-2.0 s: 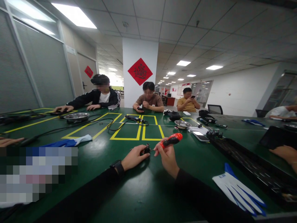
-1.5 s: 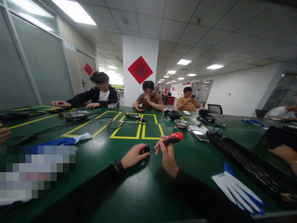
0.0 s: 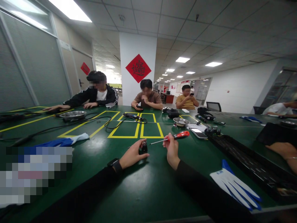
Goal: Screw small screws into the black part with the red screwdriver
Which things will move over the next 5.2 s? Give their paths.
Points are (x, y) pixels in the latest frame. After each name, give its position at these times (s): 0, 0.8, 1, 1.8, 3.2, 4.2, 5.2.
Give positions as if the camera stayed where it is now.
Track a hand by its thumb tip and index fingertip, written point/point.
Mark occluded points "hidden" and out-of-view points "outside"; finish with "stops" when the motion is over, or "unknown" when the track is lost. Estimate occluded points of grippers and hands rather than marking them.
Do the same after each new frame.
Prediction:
red and black screwdriver: (175, 137) (165, 141) (163, 141) (158, 143) (159, 142) (161, 141) (151, 154)
left hand: (147, 153)/(147, 139) (131, 137)/(131, 132) (131, 141)/(130, 138) (136, 143)/(134, 142) (136, 147)/(135, 148) (140, 145)/(138, 144) (135, 138)/(136, 143)
right hand: (171, 134)/(166, 139) (160, 140)/(161, 138) (160, 139)/(160, 139) (157, 141)/(156, 142) (159, 140)/(158, 141) (161, 139)/(161, 140) (156, 150)/(149, 151)

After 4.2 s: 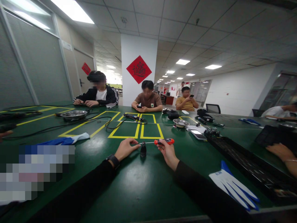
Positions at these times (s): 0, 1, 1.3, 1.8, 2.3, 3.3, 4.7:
red and black screwdriver: (161, 142) (152, 154) (151, 157) (151, 157) (151, 157) (151, 157) (166, 136)
small screw: (141, 144) (136, 143) (146, 150) (147, 149) (147, 149) hidden hidden
left hand: (140, 145)/(138, 145) (136, 138)/(136, 143) (145, 151)/(145, 154) (145, 151)/(146, 154) (142, 146)/(143, 148) (148, 155)/(145, 150) (147, 154)/(148, 145)
right hand: (161, 140)/(160, 141) (156, 150)/(149, 152) (149, 152)/(147, 151) (149, 152)/(148, 151) (150, 150)/(149, 149) (148, 153)/(147, 153) (163, 138)/(162, 135)

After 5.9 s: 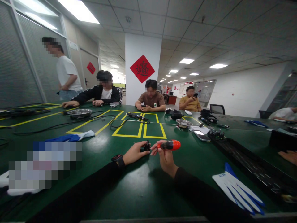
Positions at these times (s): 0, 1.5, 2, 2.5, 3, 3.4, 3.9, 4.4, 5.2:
red and black screwdriver: (167, 146) (168, 135) (169, 136) (169, 136) (168, 138) (166, 135) (167, 136) (167, 137) (167, 135)
right hand: (159, 148)/(158, 144) (162, 141)/(162, 135) (164, 140)/(164, 134) (161, 141)/(164, 134) (159, 142)/(163, 139) (162, 140)/(162, 135) (163, 141)/(163, 134) (159, 143)/(163, 139) (162, 141)/(162, 134)

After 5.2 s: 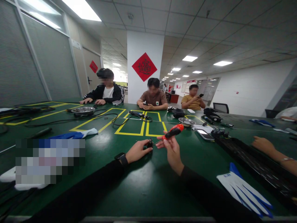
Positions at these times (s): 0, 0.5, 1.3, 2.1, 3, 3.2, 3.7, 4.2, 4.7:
red and black screwdriver: (171, 133) (172, 134) (172, 136) (173, 134) (174, 146) (174, 147) (175, 144) (174, 145) (173, 136)
right hand: (165, 140)/(166, 133) (166, 140)/(166, 133) (164, 142)/(163, 136) (167, 140)/(166, 132) (162, 143)/(166, 146) (162, 143)/(164, 147) (163, 142)/(164, 141) (162, 142)/(162, 140) (166, 140)/(165, 136)

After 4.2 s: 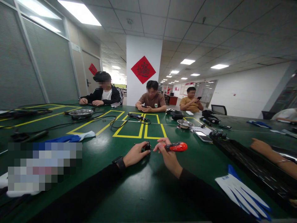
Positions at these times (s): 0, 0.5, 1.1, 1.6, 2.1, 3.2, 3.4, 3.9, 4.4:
red and black screwdriver: (172, 147) (171, 139) (171, 140) (172, 141) (170, 142) (170, 141) (168, 143) (168, 141) (170, 141)

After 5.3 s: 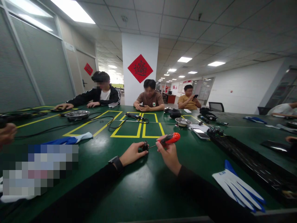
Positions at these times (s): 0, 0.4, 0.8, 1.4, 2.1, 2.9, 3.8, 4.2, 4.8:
red and black screwdriver: (167, 140) (170, 147) (169, 150) (170, 147) (170, 149) (171, 150) (165, 141) (163, 138) (154, 138)
left hand: (148, 152)/(150, 147) (149, 152)/(149, 148) (148, 153)/(149, 148) (148, 151)/(150, 148) (148, 151)/(149, 147) (149, 151)/(150, 147) (133, 139)/(134, 139) (134, 139)/(133, 140) (131, 140)/(135, 137)
right hand: (158, 143)/(159, 141) (158, 144)/(158, 150) (157, 146)/(158, 152) (158, 144)/(160, 148) (156, 146)/(157, 149) (157, 145)/(160, 154) unknown

